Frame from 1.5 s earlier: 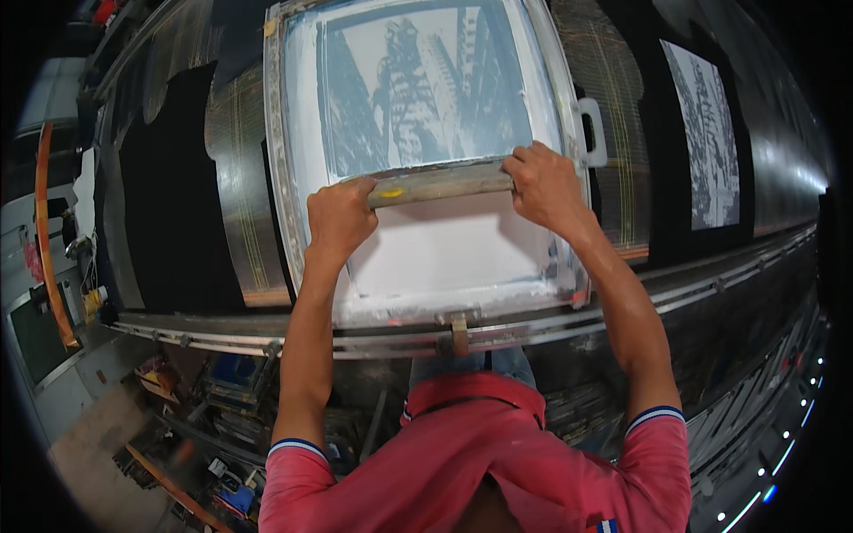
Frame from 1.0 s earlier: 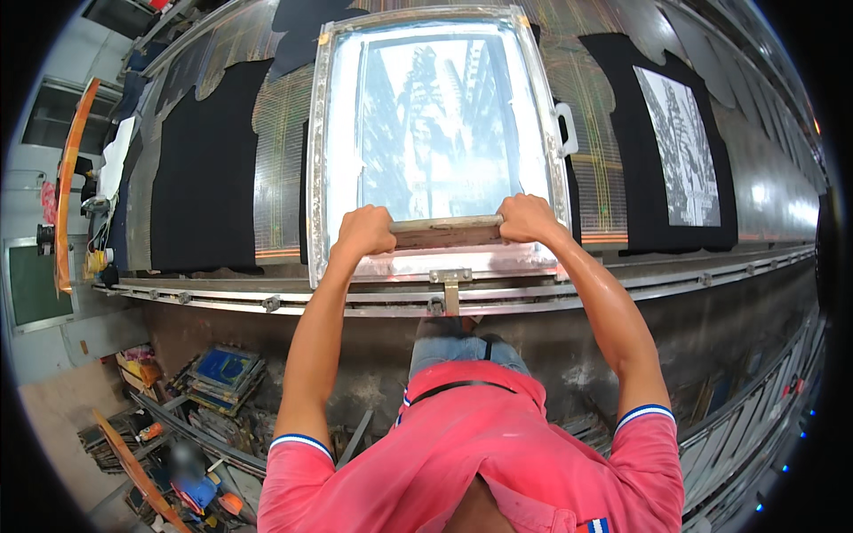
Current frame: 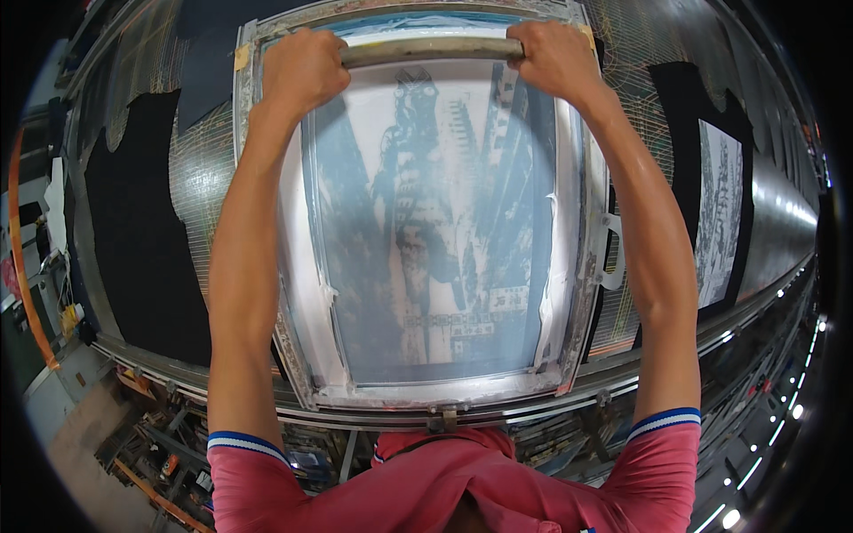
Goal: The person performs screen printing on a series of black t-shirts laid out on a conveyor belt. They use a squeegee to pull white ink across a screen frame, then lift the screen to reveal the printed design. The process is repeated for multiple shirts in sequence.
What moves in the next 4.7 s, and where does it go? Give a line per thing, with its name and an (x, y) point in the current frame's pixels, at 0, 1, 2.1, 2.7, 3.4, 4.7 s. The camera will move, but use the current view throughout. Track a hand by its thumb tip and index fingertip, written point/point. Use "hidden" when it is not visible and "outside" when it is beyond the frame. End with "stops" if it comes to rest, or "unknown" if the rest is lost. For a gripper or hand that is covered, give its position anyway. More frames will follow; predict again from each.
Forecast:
wooden squeegee: (431, 51) (432, 258) (433, 279) (433, 242) (426, 18) (523, 236)
metal screen printing frame: (429, 207) (429, 207) (426, 157) (424, 146) (439, 182) (511, 129)
left hand: (328, 69)/(338, 52) (362, 266)/(362, 254) (416, 288)/(423, 273) (411, 255)/(410, 254) (414, 14)/(415, 10) (504, 243)/(514, 226)
right hand: (520, 59)/(515, 46) (481, 234)/(489, 203) (574, 119)/(569, 116) (569, 109)/(566, 107) (589, 164)/(587, 161) (673, 83)/(669, 80)

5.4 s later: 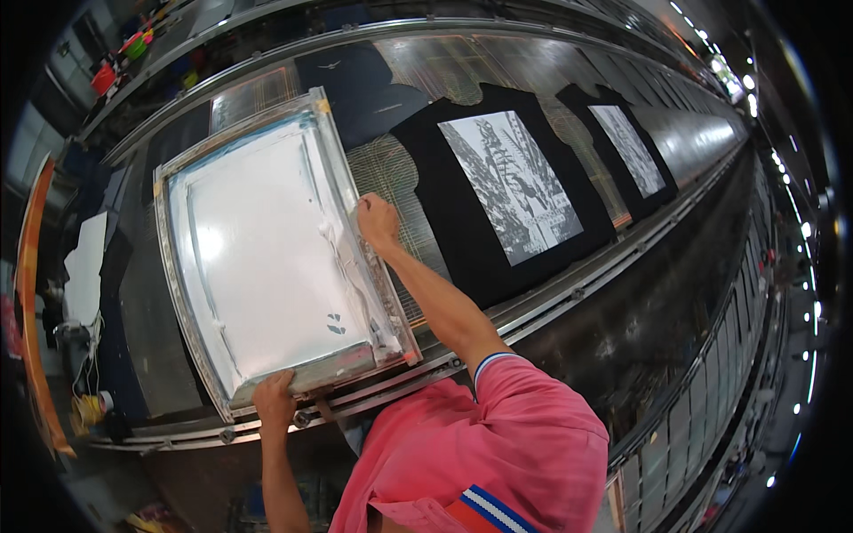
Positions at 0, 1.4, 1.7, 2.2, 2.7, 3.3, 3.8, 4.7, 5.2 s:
wooden squeegee: (304, 376) (305, 177) (295, 189) (328, 329) (338, 341) (275, 162) (303, 265) (365, 361) (389, 373)
metal screen printing frame: (273, 253) (289, 275) (289, 275) (289, 275) (289, 275) (289, 275) (289, 275) (289, 275) (314, 272)
left hand: (289, 387)/(293, 371) (265, 204)/(261, 197) (236, 213)/(243, 205) (269, 355)/(276, 338) (280, 360)/(286, 352) (226, 196)/(223, 188) (243, 291)/(251, 279) (347, 375)/(336, 364) (378, 383)/(379, 377)
right hand: (367, 200)/(366, 199) (364, 170)/(372, 162) (359, 170)/(358, 163) (398, 305)/(395, 303) (401, 317)/(399, 316) (342, 145)/(339, 135) (375, 238)/(373, 234) (425, 214)/(436, 193) (462, 198)/(463, 196)

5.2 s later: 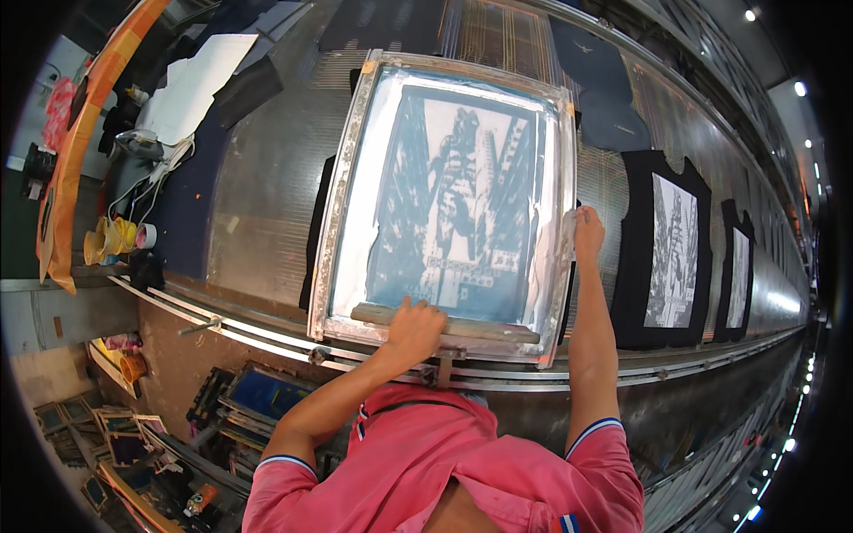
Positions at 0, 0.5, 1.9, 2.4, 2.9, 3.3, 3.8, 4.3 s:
wooden squeegee: (445, 325) (438, 311) (437, 140) (445, 86) (429, 150) (413, 297) (372, 203) (374, 197)
metal screen printing frame: (450, 203) (454, 199) (452, 192) (432, 191) (429, 184) (435, 198) stops
left hand: (431, 329)/(434, 324) (425, 315)/(426, 311) (404, 138)/(407, 138) (427, 84)/(437, 77) (418, 149)/(422, 147) (403, 306)/(408, 288) (354, 258)/(349, 249) (361, 239)/(358, 234)
right hand: (581, 209)/(581, 207) (576, 201)/(577, 197) (561, 203)/(561, 200) (554, 218)/(555, 215) (552, 193)/(552, 190) (549, 176)/(548, 172) stops

